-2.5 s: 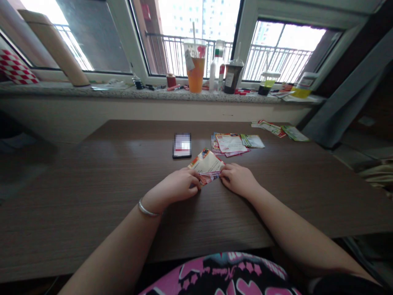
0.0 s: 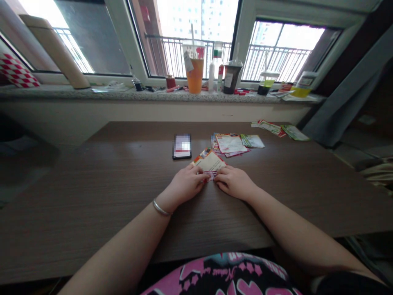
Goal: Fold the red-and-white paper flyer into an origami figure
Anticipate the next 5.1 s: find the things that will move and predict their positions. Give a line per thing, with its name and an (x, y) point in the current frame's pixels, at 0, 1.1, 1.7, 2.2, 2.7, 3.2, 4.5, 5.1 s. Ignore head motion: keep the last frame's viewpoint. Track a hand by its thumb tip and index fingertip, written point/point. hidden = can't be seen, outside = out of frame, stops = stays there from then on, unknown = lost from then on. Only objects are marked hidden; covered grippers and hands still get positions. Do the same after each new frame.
red-and-white paper flyer: (209, 164) (211, 165) (209, 175) (208, 178) (208, 177) (209, 176) (210, 173) (210, 173)
left hand: (206, 181)/(210, 178) (206, 181)/(207, 177) (201, 180)/(200, 181) (201, 182)/(200, 178) (202, 183)/(201, 179) (205, 184)/(203, 171) (201, 179)/(199, 179) (205, 181)/(203, 182)
right hand: (217, 182)/(214, 182) (232, 168)/(235, 173) (225, 172)/(220, 165) (223, 174)/(217, 169) (221, 178)/(218, 177) (221, 179)/(218, 177) (224, 176)/(223, 174) (224, 176)/(222, 172)

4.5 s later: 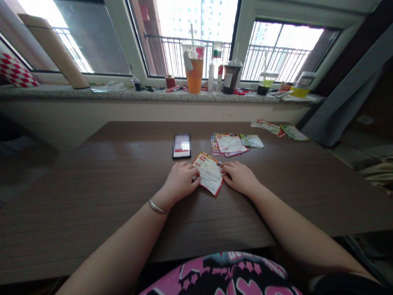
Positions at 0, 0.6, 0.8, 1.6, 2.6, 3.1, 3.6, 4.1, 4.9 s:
left hand: (200, 178)/(198, 179) (204, 181)/(203, 181) (204, 179)/(202, 179) (203, 182)/(201, 175) (201, 180)/(202, 178) (198, 179)/(206, 175) (205, 183)/(213, 177) (206, 181)/(209, 175) (206, 182)/(212, 180)
right hand: (223, 176)/(222, 174) (223, 176)/(221, 172) (220, 180)/(218, 174) (218, 181)/(215, 173) (220, 177)/(216, 174) (217, 182)/(215, 183) (218, 178)/(217, 180) (218, 174)/(218, 174) (220, 173)/(222, 175)

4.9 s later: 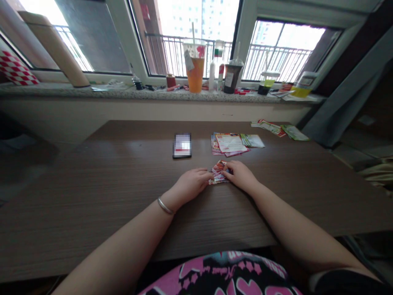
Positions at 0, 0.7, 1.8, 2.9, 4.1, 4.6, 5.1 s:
red-and-white paper flyer: (218, 173) (221, 171) (221, 171) (220, 171) (226, 166) stops
left hand: (208, 181)/(214, 179) (210, 182)/(216, 180) (209, 184)/(211, 184) (207, 184)/(208, 186) (208, 186)/(210, 183) stops
right hand: (222, 172)/(224, 174) (225, 169)/(225, 168) (220, 176)/(222, 176) (220, 175)/(223, 176) (214, 177)/(217, 176) stops

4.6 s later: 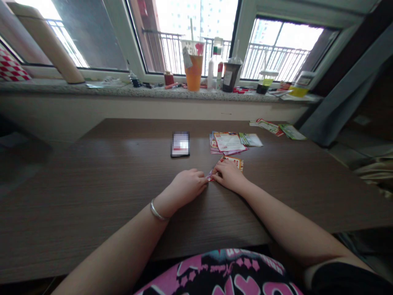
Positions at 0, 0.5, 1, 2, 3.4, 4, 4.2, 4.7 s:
red-and-white paper flyer: (223, 166) (223, 166) (223, 166) (223, 167) (210, 167) (210, 167) (210, 167) (209, 171)
left hand: (205, 184)/(206, 183) (205, 183)/(208, 182) (202, 183)/(205, 184) (196, 183)/(196, 187) (210, 188)/(211, 181) (210, 189)/(214, 174) (211, 189)/(214, 174) (213, 190)/(212, 175)
right hand: (211, 176)/(214, 176) (211, 177)/(213, 176) (211, 176)/(213, 176) (211, 177)/(215, 176) (211, 176)/(212, 156) (215, 171)/(216, 165) (215, 171)/(216, 163) (216, 173)/(212, 165)

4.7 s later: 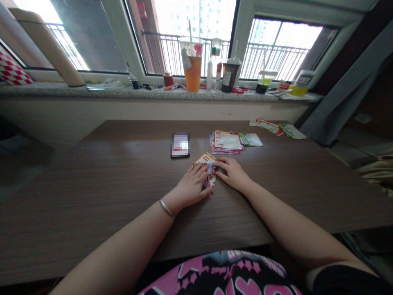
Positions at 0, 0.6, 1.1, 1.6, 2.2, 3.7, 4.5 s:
left hand: (213, 189)/(211, 175) (213, 193)/(212, 172) (214, 194)/(212, 171) (214, 194)/(212, 172) (215, 194)/(214, 172) (216, 197)/(216, 176) (215, 194)/(215, 174)
right hand: (216, 172)/(212, 165) (214, 176)/(213, 163) (213, 190)/(213, 163) (215, 183)/(215, 162) (218, 173)/(217, 161) (220, 166)/(220, 164) (222, 161)/(221, 159)

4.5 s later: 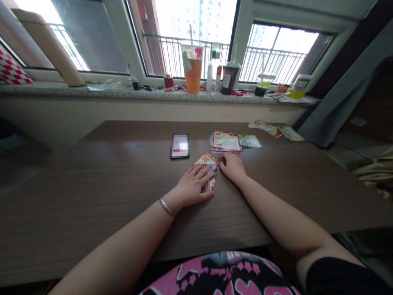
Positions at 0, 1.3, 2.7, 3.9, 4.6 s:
left hand: (214, 194)/(214, 174) (214, 198)/(212, 169) (212, 195)/(213, 173) (205, 195)/(206, 170) (205, 192)/(206, 172)
right hand: (220, 162)/(219, 160) (211, 190)/(212, 162) (218, 163)/(215, 160) (218, 161)/(215, 164) (218, 173)/(216, 169)

